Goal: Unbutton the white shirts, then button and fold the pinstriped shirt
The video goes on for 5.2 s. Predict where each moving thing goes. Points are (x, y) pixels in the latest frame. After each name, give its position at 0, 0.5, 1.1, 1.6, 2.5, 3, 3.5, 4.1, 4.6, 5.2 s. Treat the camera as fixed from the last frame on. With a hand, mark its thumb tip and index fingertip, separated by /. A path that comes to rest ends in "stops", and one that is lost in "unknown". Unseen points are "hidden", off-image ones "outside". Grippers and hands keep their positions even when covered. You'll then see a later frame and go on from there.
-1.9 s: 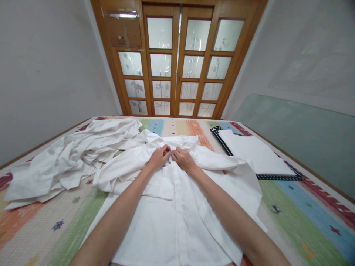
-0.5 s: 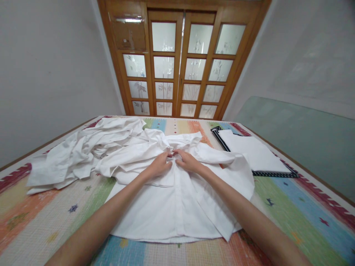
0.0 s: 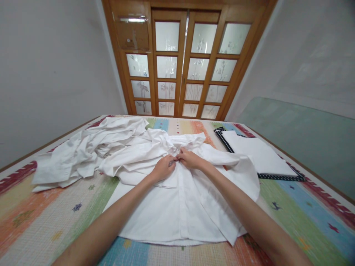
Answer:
right hand: (180, 160)/(175, 160) (180, 159)/(177, 159) (181, 165)/(178, 162) (181, 163)/(180, 164) (180, 166)/(179, 166) (179, 163)/(180, 164) (178, 165)/(179, 165) (178, 165)/(178, 167) (179, 165)/(178, 168) (190, 157)/(191, 160)

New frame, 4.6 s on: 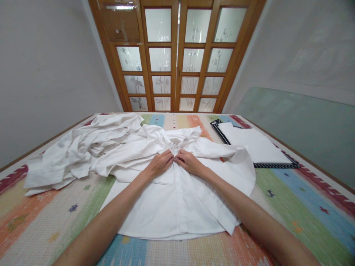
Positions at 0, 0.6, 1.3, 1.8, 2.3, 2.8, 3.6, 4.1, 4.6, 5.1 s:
left hand: (173, 159)/(174, 161) (171, 160)/(171, 161) (173, 182)/(177, 181) (176, 186)/(176, 186) (175, 185)/(175, 185) (175, 183)/(175, 183) (175, 183)/(176, 181) (176, 183)/(176, 181) (176, 182)/(176, 181) (175, 182)/(177, 184)
right hand: (175, 160)/(175, 163) (187, 151)/(187, 154) (181, 180)/(176, 179) (181, 177)/(181, 180) (180, 185)/(180, 181) stops

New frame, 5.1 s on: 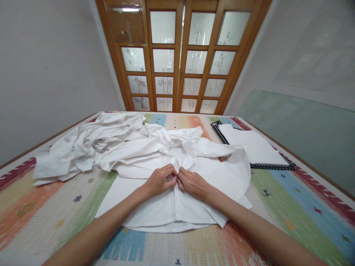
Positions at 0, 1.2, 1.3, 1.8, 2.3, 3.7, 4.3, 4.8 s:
white button-up shirt: (175, 175) (174, 175) (174, 175) (175, 175) (175, 175) (157, 188) (25, 71) hidden
left hand: (174, 179)/(176, 180) (175, 178)/(176, 179) (175, 177)/(176, 178) (176, 180)/(177, 180) (177, 180)/(178, 180) (166, 170)/(165, 145) (60, 53)/(71, 44) unknown
right hand: (178, 179)/(179, 180) (180, 178)/(182, 180) (180, 178)/(182, 180) (180, 180)/(181, 181) (181, 180)/(182, 183) (163, 160)/(154, 163) (210, 161)/(205, 162) (232, 150)/(235, 148)

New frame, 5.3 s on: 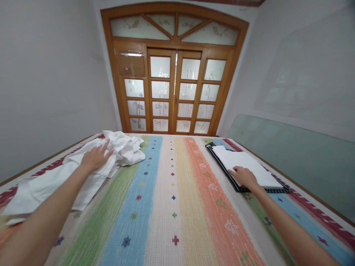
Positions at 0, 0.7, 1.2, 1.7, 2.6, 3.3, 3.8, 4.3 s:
white button-up shirt: (244, 167) (232, 169) (191, 214) (192, 215) (189, 188) (191, 197) (187, 196) (180, 185)
right hand: (229, 170)/(232, 173) (234, 143)/(229, 144) (188, 174)/(189, 173) (182, 175)/(182, 177) (245, 166)/(243, 167) (157, 177)/(161, 169) (173, 158)/(174, 162) unknown

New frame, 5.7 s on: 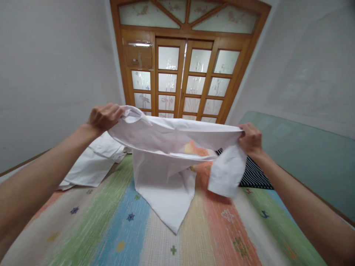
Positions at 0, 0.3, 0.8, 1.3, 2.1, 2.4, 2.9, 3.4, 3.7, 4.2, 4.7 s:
white button-up shirt: (169, 159) (166, 175) (167, 181) (166, 183) (169, 181) (168, 182) (168, 182) (169, 183) (170, 179) (170, 181) (170, 182)
left hand: (122, 114)/(120, 114) (137, 145)/(134, 148) (169, 166)/(171, 167) (168, 163)/(170, 170) (171, 163)/(174, 164) (172, 166)/(175, 166) (171, 166)/(174, 169) (176, 165)/(177, 170) (161, 155)/(157, 158) (162, 163)/(158, 164) (171, 159)/(171, 165)
right hand: (242, 134)/(235, 131) (224, 155)/(216, 152) (170, 163)/(174, 167) (175, 165)/(177, 172) (173, 161)/(174, 163) (174, 162)/(175, 165) (173, 163)/(175, 166) (179, 161)/(180, 164) (195, 146)/(195, 152) (174, 156)/(172, 162) (174, 160)/(173, 163)

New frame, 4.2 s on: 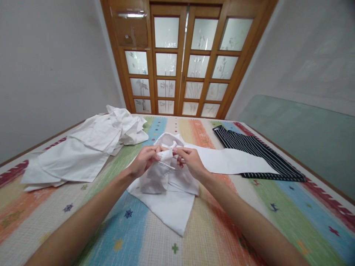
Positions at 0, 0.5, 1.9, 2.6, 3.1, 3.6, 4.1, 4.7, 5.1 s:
left hand: (159, 158)/(154, 158) (170, 152)/(170, 158) (169, 156)/(172, 160) (174, 159)/(170, 164) (172, 160)/(170, 165) (172, 160)/(169, 165) (175, 157)/(173, 160) (175, 159)/(173, 160) (175, 159)/(175, 164)

